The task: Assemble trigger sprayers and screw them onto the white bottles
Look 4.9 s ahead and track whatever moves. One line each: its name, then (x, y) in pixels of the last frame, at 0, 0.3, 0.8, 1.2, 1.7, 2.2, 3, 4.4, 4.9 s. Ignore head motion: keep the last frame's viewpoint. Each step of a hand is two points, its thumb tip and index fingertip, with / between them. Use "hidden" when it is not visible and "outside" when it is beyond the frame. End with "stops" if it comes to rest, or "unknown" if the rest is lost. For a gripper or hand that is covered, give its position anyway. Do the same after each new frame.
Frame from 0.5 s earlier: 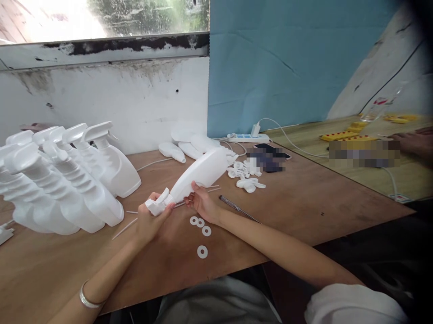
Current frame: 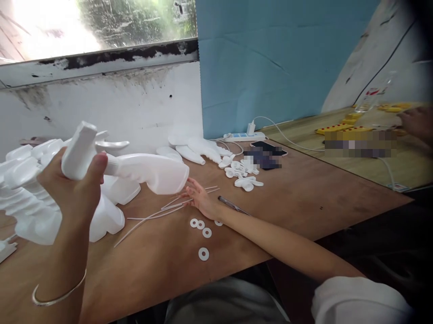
white spray bottle with trigger sprayer: (141, 168) (150, 179) (150, 179) (124, 174) (122, 179) (122, 179) (112, 178) stops
white trigger sprayer head: hidden hidden hidden hidden hidden hidden (225, 164) (183, 203) (184, 202)
white ring washer: (194, 223) (194, 223) (194, 223) (194, 223) (194, 223) (194, 223) (194, 223) (178, 201) (180, 199)
left hand: (104, 154)/(99, 165) (134, 147)/(121, 161) (131, 147)/(118, 163) (120, 147)/(104, 152) (124, 151)/(103, 150) (118, 152)/(92, 144) (173, 176)/(175, 168) (180, 199)/(176, 199) (180, 200)/(178, 199)
right hand: (186, 188)/(185, 178) (182, 199)/(180, 189) (180, 201)/(181, 188) (180, 197)/(180, 188) (179, 200)/(180, 191) (180, 201)/(180, 191) (223, 178)/(223, 171) (180, 208)/(176, 196) (181, 205)/(180, 197)

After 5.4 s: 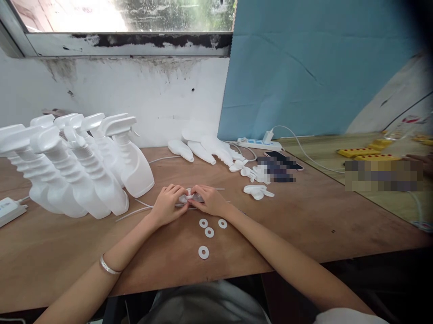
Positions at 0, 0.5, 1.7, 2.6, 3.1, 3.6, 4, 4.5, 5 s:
thin white dip tube: (197, 191) (197, 191) (197, 191) (197, 191) (200, 189) (189, 169) (200, 175) (200, 163) (190, 165)
right hand: (191, 200)/(192, 197) (191, 200)/(191, 197) (191, 204)/(192, 195) (204, 199)/(189, 186) (213, 185)/(213, 186) (215, 177)/(212, 177) (198, 180)/(198, 178) (195, 186)/(195, 182) (193, 192)/(189, 188)

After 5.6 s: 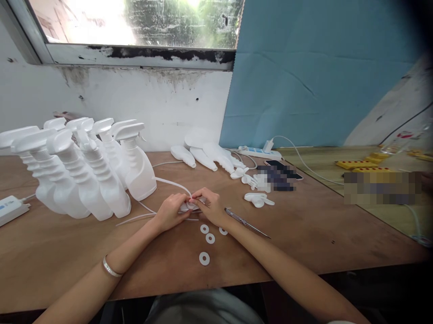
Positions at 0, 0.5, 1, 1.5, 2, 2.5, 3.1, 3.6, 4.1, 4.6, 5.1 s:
white trigger sprayer head: (189, 206) (189, 205) (188, 206) (188, 205) (190, 204) (181, 210) (183, 211) (183, 212) (183, 210) (183, 210) (184, 207)
thin white dip tube: (173, 184) (181, 173) (175, 176) (184, 168) (183, 162) (189, 169) (202, 174) (199, 175) stops
left hand: (190, 210)/(190, 205) (189, 210)/(191, 203) (190, 209)/(190, 203) (190, 208)/(190, 203) (191, 206)/(188, 199) (180, 192)/(179, 199) stops
right hand: (192, 200)/(192, 200) (193, 197)/(194, 199) (192, 196)/(193, 200) (192, 196)/(193, 199) (196, 196)/(192, 191) (183, 223)/(182, 199) (185, 220)/(181, 205) (185, 220)/(181, 207) (185, 219)/(182, 205) (185, 218)/(183, 205) (187, 215)/(184, 202)

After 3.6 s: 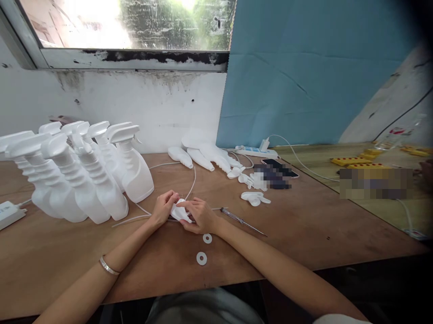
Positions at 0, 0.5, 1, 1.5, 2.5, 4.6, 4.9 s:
white ribbed-neck plastic bottle: (180, 156) (180, 156) (180, 156) (180, 156) (180, 156) (164, 156) (175, 156)
white trigger sprayer head: (179, 212) (180, 211) (179, 211) (181, 207) (188, 193) (173, 175) (177, 194)
thin white dip tube: (195, 176) (193, 174) (193, 174) (193, 174) (184, 174) hidden hidden
left hand: (178, 194)/(177, 203) (177, 194)/(177, 202) (176, 194)/(176, 201) (177, 194)/(178, 200) (183, 201)/(179, 185) (179, 196)/(178, 192) (182, 195)/(181, 196)
right hand: (181, 221)/(178, 208) (182, 219)/(179, 206) (182, 219)/(179, 206) (184, 216)/(181, 203) (190, 193)/(199, 186) (171, 164)/(172, 169) (180, 177)/(182, 182)

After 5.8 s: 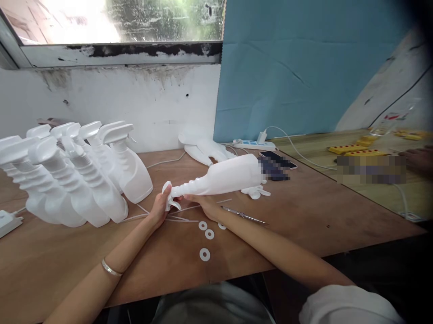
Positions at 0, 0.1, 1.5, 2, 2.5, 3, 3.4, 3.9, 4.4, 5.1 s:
white ribbed-neck plastic bottle: (222, 178) (222, 179) (221, 179) (222, 176) (222, 176) (222, 178) (223, 176) (206, 165) (207, 171) (204, 180)
white trigger sprayer head: (169, 197) (169, 197) (170, 196) (171, 194) (171, 194) (170, 194) (170, 194) (163, 193) (158, 192) (158, 196)
left hand: (171, 185)/(180, 194) (172, 185)/(180, 195) (176, 189)/(179, 193) (178, 193)/(179, 187) (178, 191)/(178, 187) (176, 190)/(178, 187) (180, 192)/(179, 190) (171, 183)/(172, 187) (167, 182)/(168, 190) (166, 183)/(167, 191)
right hand: (187, 196)/(185, 190) (186, 196)/(184, 191) (186, 195)/(185, 193) (187, 194)/(186, 193) (188, 194)/(186, 193) (187, 194)/(185, 192) (188, 194)/(187, 193) (215, 166)/(215, 156) (224, 170)/(223, 162) (221, 182)/(222, 162)

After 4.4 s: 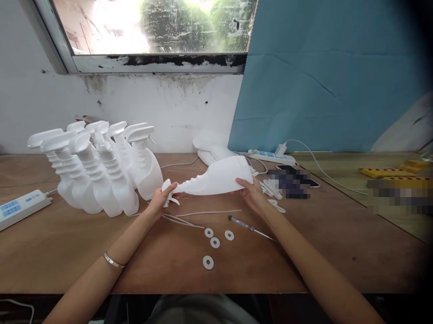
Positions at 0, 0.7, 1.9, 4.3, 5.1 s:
white ribbed-neck plastic bottle: (219, 178) (215, 186) (221, 183) (216, 184) (217, 188)
left hand: (179, 184)/(178, 192) (177, 185)/(177, 193) (182, 191)/(181, 191) (179, 189)/(178, 192) (184, 193)/(182, 188)
right hand: (236, 179)/(236, 171) (233, 192)/(235, 171) (242, 181)/(241, 170) (238, 182)/(237, 177) (242, 179)/(238, 176)

